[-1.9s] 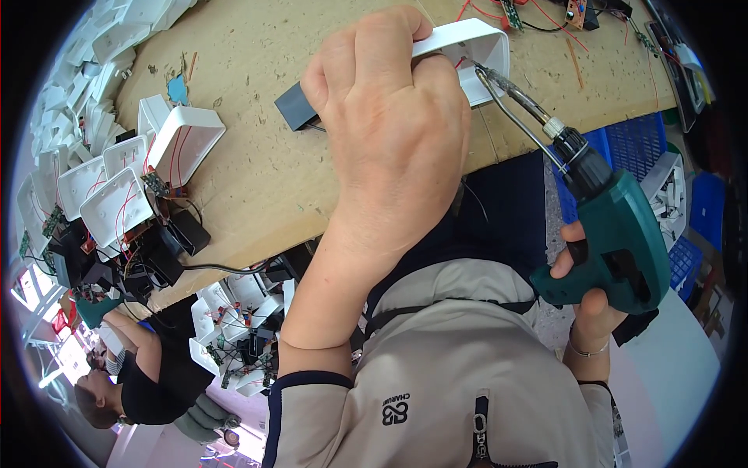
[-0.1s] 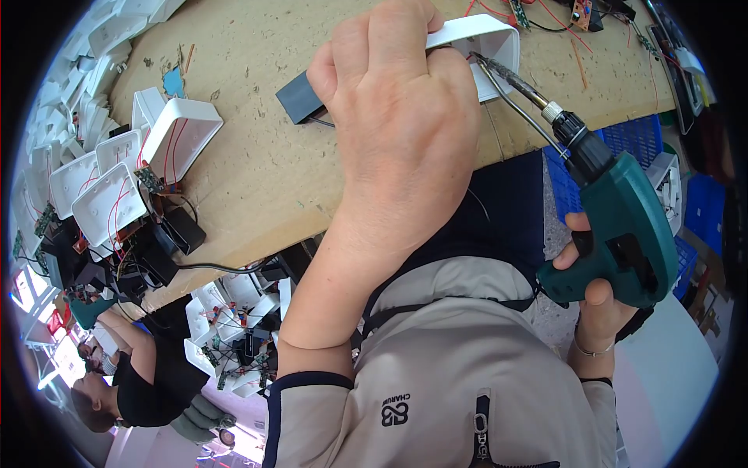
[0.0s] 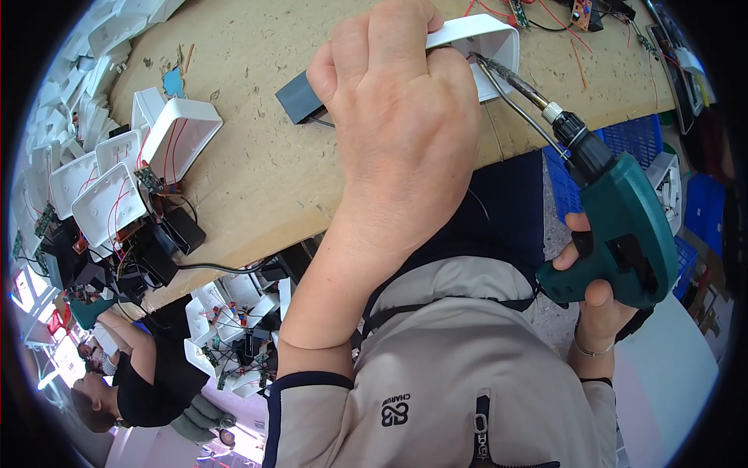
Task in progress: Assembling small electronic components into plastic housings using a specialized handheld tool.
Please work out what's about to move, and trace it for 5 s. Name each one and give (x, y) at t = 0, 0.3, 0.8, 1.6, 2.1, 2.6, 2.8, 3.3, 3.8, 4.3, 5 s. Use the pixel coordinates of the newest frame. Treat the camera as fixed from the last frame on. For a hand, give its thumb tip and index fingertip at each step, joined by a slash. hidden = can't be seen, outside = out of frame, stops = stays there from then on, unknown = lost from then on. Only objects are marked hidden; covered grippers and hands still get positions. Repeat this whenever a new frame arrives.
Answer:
green soldering gun: (617, 213) (620, 217) (623, 220) (642, 258) (642, 254) (642, 249) (638, 245) (627, 223) (619, 214) (613, 207) (611, 210)
white plastic housing: (465, 58) (465, 58) (466, 57) (440, 63) (441, 60) (446, 58) (450, 58) (461, 57) (468, 56) stops
left hand: (471, 89)/(469, 66) (472, 93)/(469, 66) (472, 94)/(470, 68) (469, 136)/(455, 104) (463, 115)/(469, 101) (460, 107)/(473, 97) (463, 88)/(465, 78) (451, 62)/(446, 61) (484, 70)/(478, 64) (483, 71)/(478, 64) (481, 82)/(474, 63)
right hand: (600, 300)/(607, 197) (600, 302)/(605, 201) (603, 309)/(605, 207) (624, 338)/(612, 236) (623, 328)/(619, 229) (623, 327)/(607, 229) (622, 321)/(610, 225) (615, 302)/(600, 206) (602, 299)/(594, 201) (595, 297)/(587, 199) (582, 299)/(586, 203)

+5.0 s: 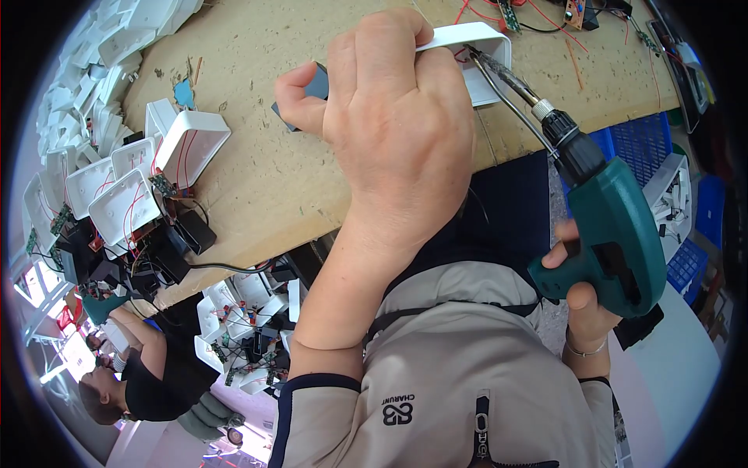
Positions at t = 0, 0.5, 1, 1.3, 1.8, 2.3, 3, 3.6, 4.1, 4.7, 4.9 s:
green soldering gun: (608, 213) (610, 220) (603, 213) (611, 228) (621, 250) (632, 257) (648, 240) (656, 212) (655, 173) (658, 187) (662, 188)
white plastic housing: (455, 64) (454, 63) (455, 64) (455, 64) (455, 62) (456, 64) (439, 59) (123, 169) (80, 271) hidden hidden
black box with circuit board and red wires: (307, 91) (307, 91) (307, 91) (307, 91) (307, 91) (307, 91) (307, 91) (215, 252) (114, 273) hidden hidden
left hand: (469, 89)/(460, 71) (476, 93)/(469, 70) (478, 98)/(472, 69) (480, 102)/(475, 68) (481, 102)/(477, 65) (484, 109)/(483, 67) (414, 123)/(420, 42) (131, 209)/(124, 176) (80, 276)/(86, 270) unknown

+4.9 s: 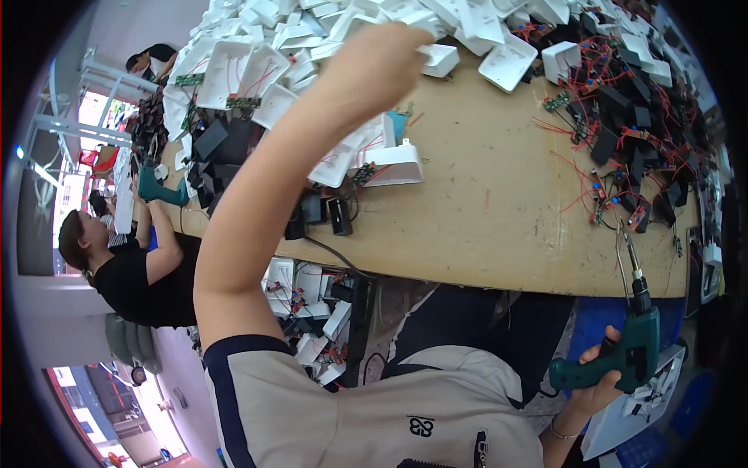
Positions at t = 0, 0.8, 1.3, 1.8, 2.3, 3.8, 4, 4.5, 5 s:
green soldering gun: (639, 336) (633, 356) (645, 373) (647, 376) (652, 352) (626, 218) (615, 238) (619, 241) (623, 355)
white plastic housing: (436, 58) (533, 206) (584, 211) (584, 211) (584, 211) (552, 181) (553, 199) stops
black box with circuit board and red wires: hidden hidden hidden hidden hidden (453, 214) (455, 223) (460, 244) (467, 249)
left hand: (413, 53)/(413, 40) (559, 256)/(581, 227) (628, 223)/(626, 217) (645, 211)/(638, 200) unknown
right hand: (614, 377)/(630, 330) (611, 395)/(628, 344) (620, 408)/(639, 359) (626, 409)/(643, 365) (640, 393)/(645, 337) (647, 266)/(611, 196) (636, 271)/(600, 219) (641, 280)/(607, 223) (601, 396)/(610, 342)

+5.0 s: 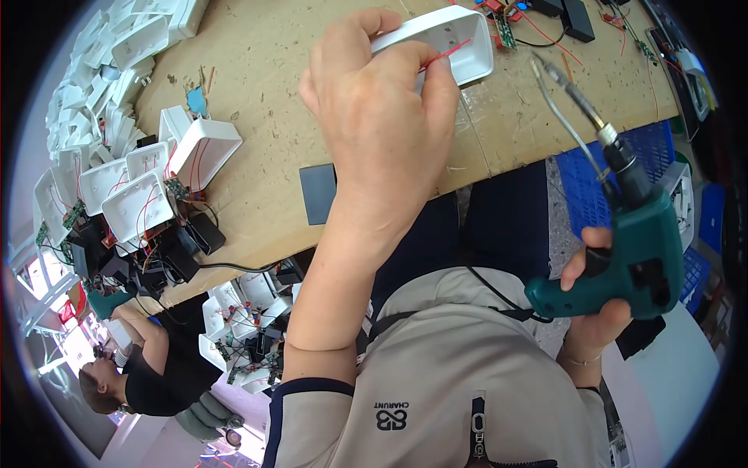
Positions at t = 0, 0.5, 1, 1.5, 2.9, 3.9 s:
green soldering gun: (642, 238) (613, 225) (609, 215) (609, 202) (598, 164) (596, 172)
white plastic housing: (435, 53) (437, 47) (438, 45) (434, 42) (440, 42) (446, 41)
left hand: (442, 62)/(438, 51) (435, 61)/(429, 54) (438, 51)/(435, 38) (442, 46)/(439, 40) (453, 36)/(453, 34) (464, 33)/(461, 32)
right hand: (627, 316)/(615, 214) (593, 309)/(587, 212) (592, 303)/(583, 205) (599, 290)/(582, 195) (581, 253)/(580, 164) (558, 255)/(577, 175)

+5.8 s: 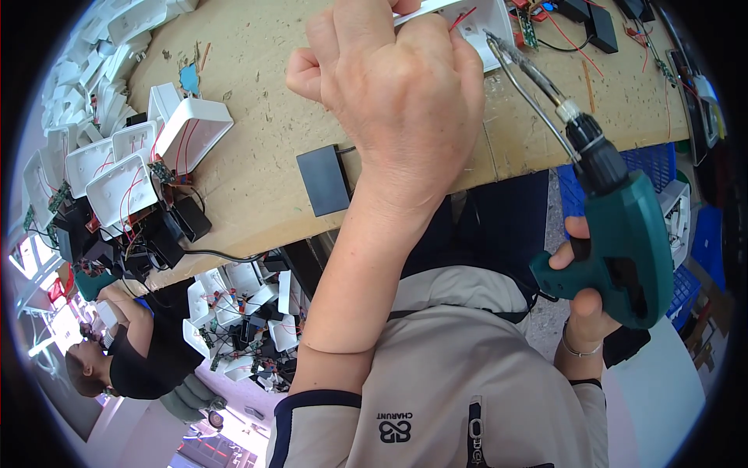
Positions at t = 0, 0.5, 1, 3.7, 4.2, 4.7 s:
green soldering gun: (622, 226) (651, 269) (651, 249) (622, 189) (622, 191) (625, 196)
left hand: (475, 19)/(474, 16) (484, 52)/(489, 40) (478, 63)/(485, 56) unknown
right hand: (583, 312)/(595, 209) (614, 342)/(619, 241) (625, 324)/(630, 225) (591, 278)/(608, 193) (591, 283)/(612, 191) (593, 288)/(618, 191)

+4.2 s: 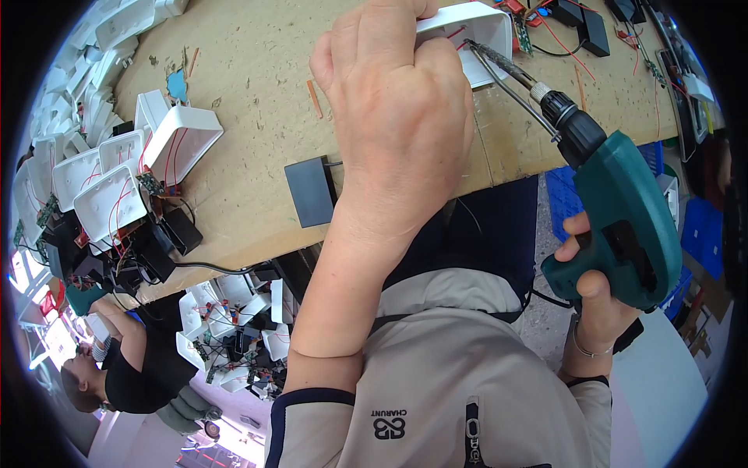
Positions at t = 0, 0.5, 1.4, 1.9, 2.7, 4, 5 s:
green soldering gun: (616, 193) (619, 198) (659, 245) (665, 231) (662, 199) (659, 190) (666, 199)
white plastic housing: hidden (458, 45) (450, 46) (440, 39) (54, 269) hidden hidden
right hand: (589, 284)/(605, 192) (590, 289)/(611, 192) (631, 336)/(631, 224) (644, 306)/(633, 220) (654, 262)/(637, 191) (655, 245)/(632, 183) (661, 262)/(646, 185)

